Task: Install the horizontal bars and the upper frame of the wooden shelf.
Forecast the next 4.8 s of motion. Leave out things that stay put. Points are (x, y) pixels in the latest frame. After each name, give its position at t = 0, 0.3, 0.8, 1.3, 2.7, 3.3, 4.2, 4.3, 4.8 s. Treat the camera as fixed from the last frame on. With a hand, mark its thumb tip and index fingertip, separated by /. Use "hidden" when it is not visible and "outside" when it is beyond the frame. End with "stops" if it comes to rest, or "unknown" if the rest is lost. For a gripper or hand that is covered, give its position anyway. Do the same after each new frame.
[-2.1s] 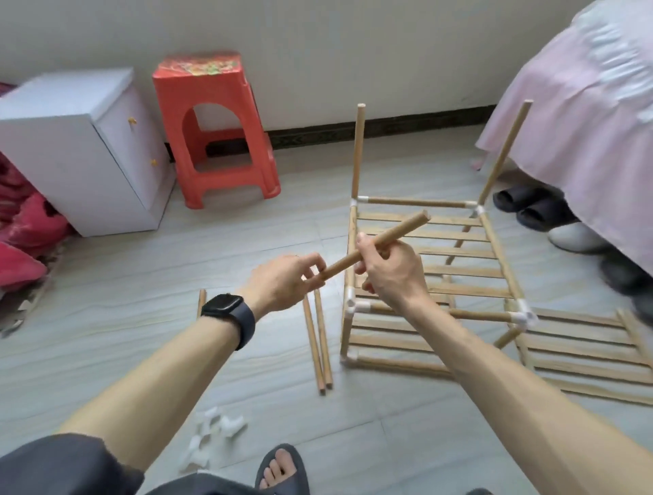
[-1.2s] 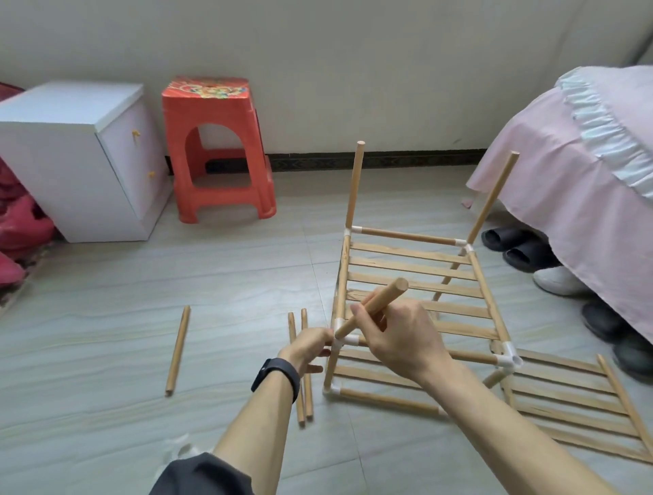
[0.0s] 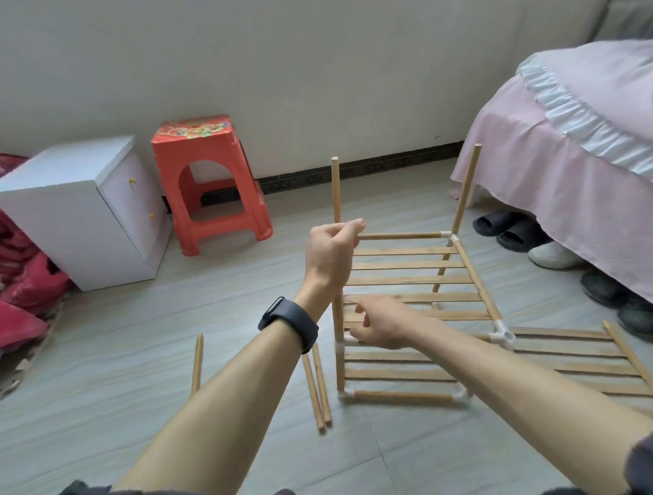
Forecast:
wooden rod: (338, 296) (343, 298) (345, 301) (343, 311) (336, 291) stops
wooden rod: (197, 367) (197, 367) (197, 367) (197, 367) (195, 368) (233, 362) (456, 145) (514, 191) (588, 290)
left hand: (361, 219)/(348, 250) (346, 226)/(348, 254) (357, 232)/(350, 259) (358, 245)/(353, 273) (206, 407)/(191, 400) (243, 403)/(244, 401) (376, 214)/(377, 215) (428, 229)/(423, 233) (439, 342)/(426, 339)
right hand: (347, 326)/(356, 312) (361, 350)/(371, 341) (348, 345)/(372, 342) (348, 349)/(375, 348) (279, 435)/(267, 417) (257, 425)/(272, 410) (409, 178)/(411, 162) (482, 192)/(486, 187) (581, 272)/(577, 293)

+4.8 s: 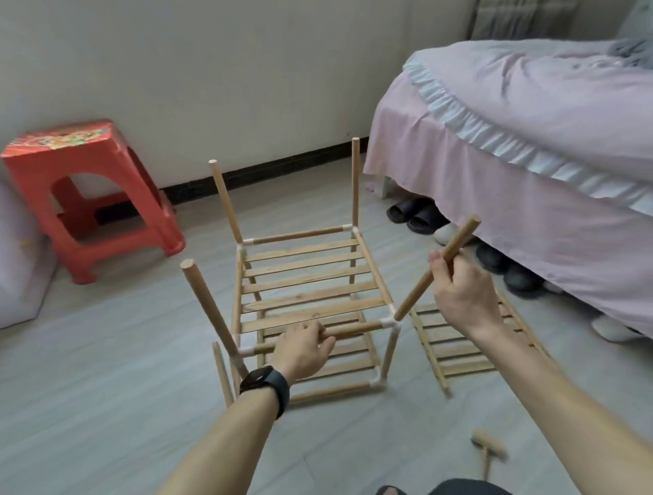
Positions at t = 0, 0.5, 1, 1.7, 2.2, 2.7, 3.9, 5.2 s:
wooden rod: (437, 268) (437, 267) (408, 267) (411, 273) (409, 274) stops
wooden rod: (222, 376) (222, 376) (222, 376) (222, 376) (222, 376) (222, 376) (208, 396) (274, 267)
left hand: (334, 337)/(325, 335) (329, 333)/(312, 344) (328, 331)/(310, 340) (316, 348)/(310, 355) (308, 354)/(310, 335) (234, 362)/(235, 360) (194, 441)/(192, 427) (221, 244)/(214, 233)
right hand: (434, 252)/(436, 271) (433, 250)/(436, 266) (400, 258)/(406, 270) (393, 258)/(405, 283) (392, 256)/(398, 280) (353, 355)/(370, 363) (224, 440)/(236, 434) (301, 278)/(302, 282)

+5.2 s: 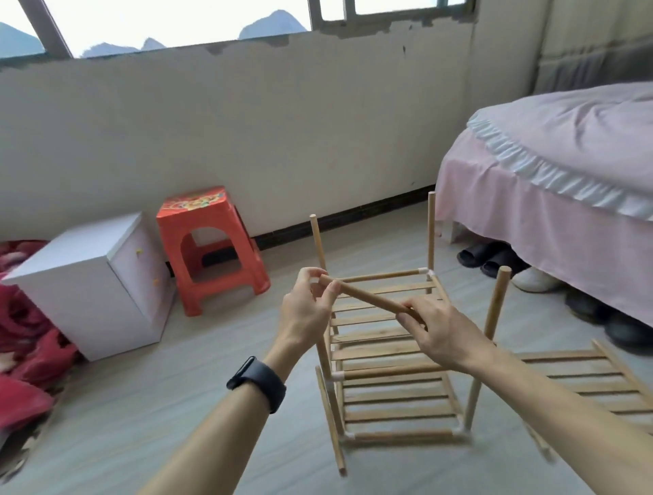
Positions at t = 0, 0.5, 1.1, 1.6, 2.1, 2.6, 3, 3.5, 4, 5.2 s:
wooden rod: (377, 300) (419, 349) stops
wooden rod: (331, 421) (331, 421) (331, 421) (322, 408) (278, 387) (373, 263) (389, 337) (377, 345) hidden (350, 342)
white plastic corner connector: outside outside outside outside outside outside outside outside outside (242, 398)
left hand: (337, 281)/(330, 273) (320, 303)/(334, 286) (288, 367)/(280, 343) (286, 494)/(279, 461) (260, 437)/(257, 420) (304, 285)/(303, 267) (321, 294)/(327, 282) (302, 308)/(291, 274) outside (217, 396)/(227, 388)
right hand: (398, 311)/(398, 315) (405, 331)/(415, 329) (334, 451)/(338, 438) (328, 451)/(341, 443) (311, 438)/(316, 434) (365, 319)/(371, 320) (395, 363)/(397, 356) (352, 396)/(354, 390) outside/(261, 481) (247, 404)/(244, 393)

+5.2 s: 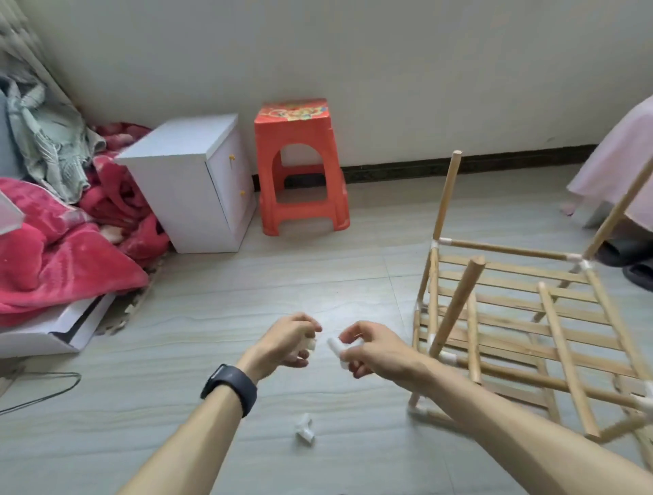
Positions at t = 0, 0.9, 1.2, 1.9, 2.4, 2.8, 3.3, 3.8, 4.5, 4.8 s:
white plastic corner connector: (341, 350) (580, 348) (558, 335) (555, 357) (558, 318) (515, 260) (487, 245) stops
white plastic corner connector: (307, 345) (528, 342) (515, 343) (514, 340) (503, 322) (451, 294) (454, 304) (450, 300) (463, 292) (471, 288)
left hand: (310, 336)/(321, 331) (570, 322)/(546, 332) (547, 324)/(534, 335) (560, 340)/(528, 302) (538, 313)/(521, 318) (467, 253)/(459, 259) (477, 259)/(484, 253) (477, 260)/(474, 251) (501, 263)/(483, 254) (488, 227)/(475, 222)
right hand: (346, 359)/(342, 345) (604, 344)/(549, 323) (569, 338)/(554, 312) (568, 340)/(538, 325) (573, 307)/(542, 308) (542, 241)/(509, 254) (501, 217)/(483, 234) (484, 221)/(467, 240) (509, 245)/(492, 236) (506, 245)/(489, 240)

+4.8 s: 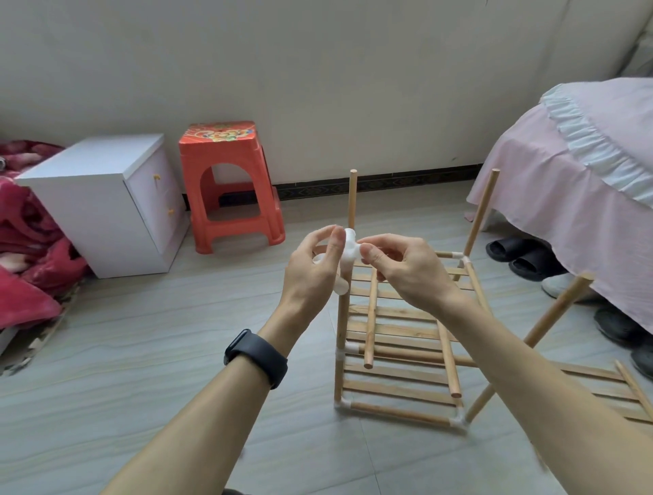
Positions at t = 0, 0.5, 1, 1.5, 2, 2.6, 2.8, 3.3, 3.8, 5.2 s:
wooden shelf frame: (406, 330) (406, 330) (406, 330) (406, 330) (406, 330) (406, 330) (406, 330) (406, 330) (406, 330) (401, 343)
wooden rod: (344, 304) (344, 304) (344, 304) (344, 304) (344, 304) (344, 304) (344, 304) (344, 304) (344, 304) (414, 351)
white plastic corner connector: (336, 280) (336, 286) (398, 272) (575, 265) (642, 258) (624, 258) (626, 263) (633, 264) (624, 238) (624, 238)
left hand: (345, 230)/(343, 228) (346, 237)/(346, 231) (362, 208)/(394, 236) (524, 263)/(513, 260) (583, 263)/(588, 241) (574, 298)/(586, 289) (573, 294)/(580, 289) (581, 269)/(568, 257) (432, 223)/(432, 219) (319, 222)/(304, 185)
right hand: (364, 244)/(357, 242) (365, 245)/(356, 243) (405, 276)/(398, 262) (555, 274)/(562, 264) (595, 273)/(599, 244) (589, 274)/(595, 252) (589, 280)/(596, 259) (590, 281)/(597, 260) (586, 281)/(617, 247) (392, 335)/(397, 370)

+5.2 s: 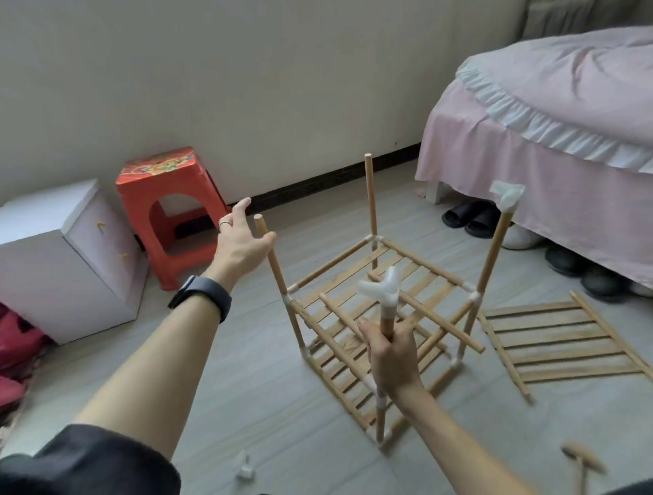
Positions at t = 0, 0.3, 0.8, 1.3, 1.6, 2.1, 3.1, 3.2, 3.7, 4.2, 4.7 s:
wooden shelf frame: (380, 327) (386, 316) (385, 316) (353, 309) (368, 313) (377, 308) (341, 304) (345, 304) (354, 297) stops
wooden rod: (387, 332) (415, 323) (417, 317) (436, 267) (459, 242) (263, 219) stops
white plastic corner connector: (245, 468) (245, 468) (245, 468) (245, 468) (245, 468) (245, 468) (245, 468) (245, 468) (245, 468) (242, 465) (258, 447)
left hand: (271, 232)/(248, 201) (283, 234)/(276, 220) (278, 223)/(278, 214) (262, 267)/(258, 266) (346, 289)/(334, 277) (319, 230)/(310, 207) (257, 276)/(252, 267) (259, 275)/(254, 267) (245, 417)/(237, 401) (238, 469)/(240, 445) (248, 444)/(246, 451)
right hand: (360, 322)/(370, 353) (394, 303)/(404, 327) (404, 293)/(399, 322) (429, 250)/(424, 269) (436, 268)/(462, 260) (451, 287)/(423, 328) (418, 275)/(422, 282) (418, 284)/(425, 288) (344, 418)/(346, 411) (317, 485)/(291, 467) (253, 443)/(260, 443)

